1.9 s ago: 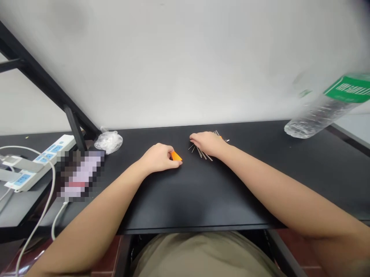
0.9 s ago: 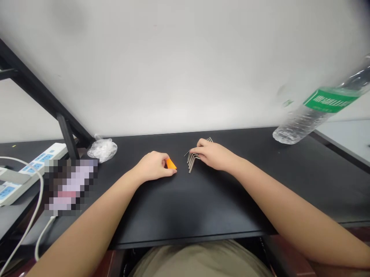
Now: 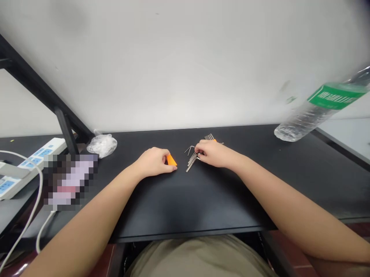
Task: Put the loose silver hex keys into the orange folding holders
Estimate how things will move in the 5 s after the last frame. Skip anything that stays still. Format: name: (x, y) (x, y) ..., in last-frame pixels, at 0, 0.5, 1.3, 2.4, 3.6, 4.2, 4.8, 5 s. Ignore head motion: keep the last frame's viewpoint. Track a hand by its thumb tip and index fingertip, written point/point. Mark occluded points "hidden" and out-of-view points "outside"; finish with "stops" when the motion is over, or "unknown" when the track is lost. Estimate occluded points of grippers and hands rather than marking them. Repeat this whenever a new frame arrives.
orange hex key holder: (171, 161) (172, 161) (171, 161) (172, 160) (172, 160) (165, 152) (170, 150) (170, 151)
bunch of silver hex keys: (192, 158) (194, 163) (196, 161) (193, 162) (191, 162) (184, 159) stops
large silver hex key: hidden hidden hidden hidden hidden (182, 170) (184, 151) (184, 151)
left hand: (176, 168)/(167, 165) (176, 169)/(167, 165) (176, 168)/(167, 164) (176, 168)/(168, 164) (176, 168)/(168, 164) (166, 157)/(170, 144) (173, 157)/(174, 143) (173, 157)/(174, 143)
right hand: (201, 155)/(198, 156) (203, 159)/(202, 163) (204, 159)/(201, 159) (197, 165)/(194, 166) (194, 165)/(192, 163) (193, 167)/(192, 170) (192, 150)/(190, 152) (193, 150)/(191, 152)

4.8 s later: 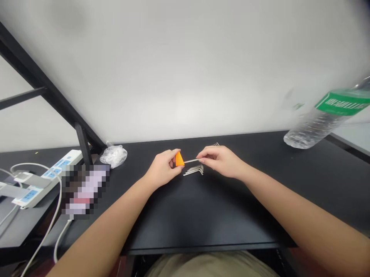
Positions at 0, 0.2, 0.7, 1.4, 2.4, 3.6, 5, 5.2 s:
orange hex key holder: (179, 160) (179, 160) (185, 167) (179, 161) (183, 164) (179, 158) (181, 162) (179, 159)
large silver hex key: (193, 161) (193, 161) (190, 171) hidden hidden hidden hidden hidden
silver hex key: hidden hidden hidden (193, 176) (192, 164) (195, 158) (188, 163) hidden
left hand: (182, 167)/(183, 153) (182, 167)/(182, 153) (189, 174)/(184, 171) (181, 167)/(183, 153) (185, 170)/(187, 158) (181, 165)/(182, 152) (182, 167)/(185, 154) (179, 167)/(183, 150)
right hand: (201, 160)/(198, 162) (202, 160)/(200, 162) (191, 170)/(192, 170) (204, 175)/(204, 177) (196, 165)/(194, 165) (202, 162)/(198, 163) (191, 167)/(190, 167) (199, 168)/(196, 169)

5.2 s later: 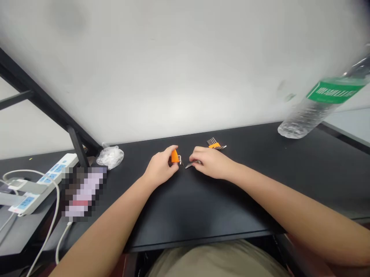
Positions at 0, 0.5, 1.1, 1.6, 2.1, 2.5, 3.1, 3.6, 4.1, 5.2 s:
silver hex key: hidden (188, 166) (186, 159) (185, 158) hidden hidden hidden hidden hidden hidden
silver hex key: hidden hidden hidden hidden (189, 167) (190, 165) (188, 163) (187, 154) (186, 154) hidden
left hand: (174, 165)/(177, 148) (175, 163)/(178, 150) (177, 166)/(180, 153) (181, 167)/(184, 157) (177, 164)/(178, 151) (176, 164)/(179, 150) (177, 164)/(180, 151) (177, 165)/(180, 152) (178, 164)/(180, 152) (176, 165)/(176, 153)
right hand: (194, 164)/(192, 166) (196, 167)/(198, 169) (194, 162)/(191, 163) (185, 156)/(186, 160) (194, 166)/(191, 165) (197, 172)/(198, 171) (199, 167)/(197, 167) (191, 154)/(197, 159) (189, 153)/(195, 158) (202, 171)/(202, 173)

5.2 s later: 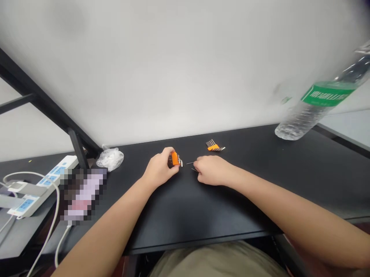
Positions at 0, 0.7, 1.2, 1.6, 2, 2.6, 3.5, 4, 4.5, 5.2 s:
orange hex key holder: (175, 159) (180, 164) (182, 165) (180, 164) (181, 166) (183, 167) (179, 161) (180, 163) (181, 164) (183, 164)
small silver hex key: (194, 170) (187, 161) (188, 161) (188, 160) (189, 161) (189, 161) (183, 159) hidden hidden hidden
small silver hex key: (190, 163) hidden hidden hidden hidden hidden hidden hidden (187, 159) (185, 157)
left hand: (177, 166)/(176, 154) (181, 170)/(181, 161) (181, 171)/(183, 164) (181, 171)/(182, 161) (182, 172)/(182, 162) (184, 172)/(182, 163) (178, 167)/(177, 154) (181, 169)/(182, 157) stops
right hand: (202, 173)/(202, 174) (193, 167)/(194, 166) (193, 164)/(194, 164) (194, 160)/(196, 161) (195, 160)/(196, 161) (192, 160)/(194, 162) (188, 167)/(181, 160) (204, 169)/(203, 169) (196, 166)/(193, 164) (186, 154)/(190, 159)

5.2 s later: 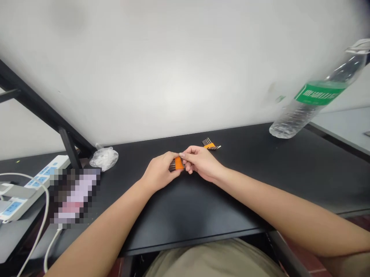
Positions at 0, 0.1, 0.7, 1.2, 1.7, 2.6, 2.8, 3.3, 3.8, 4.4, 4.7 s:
orange hex key holder: (179, 163) (177, 163) (169, 159) (165, 156) (159, 152) stops
orange hex key holder: (210, 145) (210, 145) (211, 145) (199, 153) (183, 165) (182, 166) (182, 168) (180, 171) (179, 173) (176, 172) (176, 171)
bunch of silver hex keys: (207, 142) (207, 142) (206, 142) (194, 153) (177, 167) (178, 168) (185, 164) (186, 163) (195, 162) (198, 159) (196, 161)
left hand: (179, 169)/(180, 158) (177, 168)/(178, 157) (172, 163)/(170, 153) (173, 158)/(173, 148) (185, 171)/(185, 164) (186, 172)/(183, 165) (185, 173)/(181, 170) (184, 175)/(176, 175) (181, 176)/(174, 175) stops
right hand: (181, 153)/(185, 158) (181, 154)/(183, 160) (205, 146)/(209, 142) (191, 149)/(202, 154) (180, 152)/(183, 163) (178, 151)/(182, 165) (178, 152)/(186, 165) (181, 149)/(192, 159) (189, 147)/(197, 155) (208, 157)/(199, 146) (203, 160)/(193, 159)

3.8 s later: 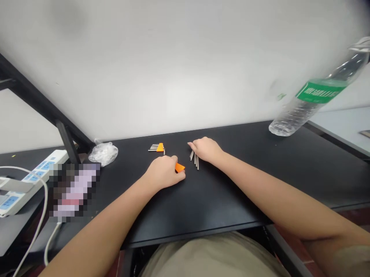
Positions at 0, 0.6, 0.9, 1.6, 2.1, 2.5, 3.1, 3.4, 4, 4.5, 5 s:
orange hex key holder: (180, 168) (177, 167) (177, 166) (174, 163) (175, 163) (174, 163) (175, 158) (175, 156) (175, 153) (175, 152) (178, 159)
large silver hex key: hidden hidden hidden hidden hidden hidden hidden (190, 162) (186, 154) (187, 153) (184, 161)
left hand: (182, 171)/(174, 171) (180, 171)/(173, 170) (180, 171)/(174, 169) (178, 168)/(173, 160) (178, 168)/(173, 161) (178, 169)/(174, 161) (177, 166)/(177, 155) (177, 164)/(178, 152) (179, 160)/(178, 146) (180, 160)/(178, 145) (181, 166)/(185, 150)
right hand: (190, 143)/(197, 151) (208, 153)/(199, 143) (203, 156)/(193, 155) (202, 155)/(197, 158) (206, 152)/(199, 154) (206, 152)/(198, 153) (200, 160)/(199, 164) (200, 160)/(199, 163) (198, 152)/(195, 156) (197, 151)/(194, 155) (184, 163)/(182, 160)

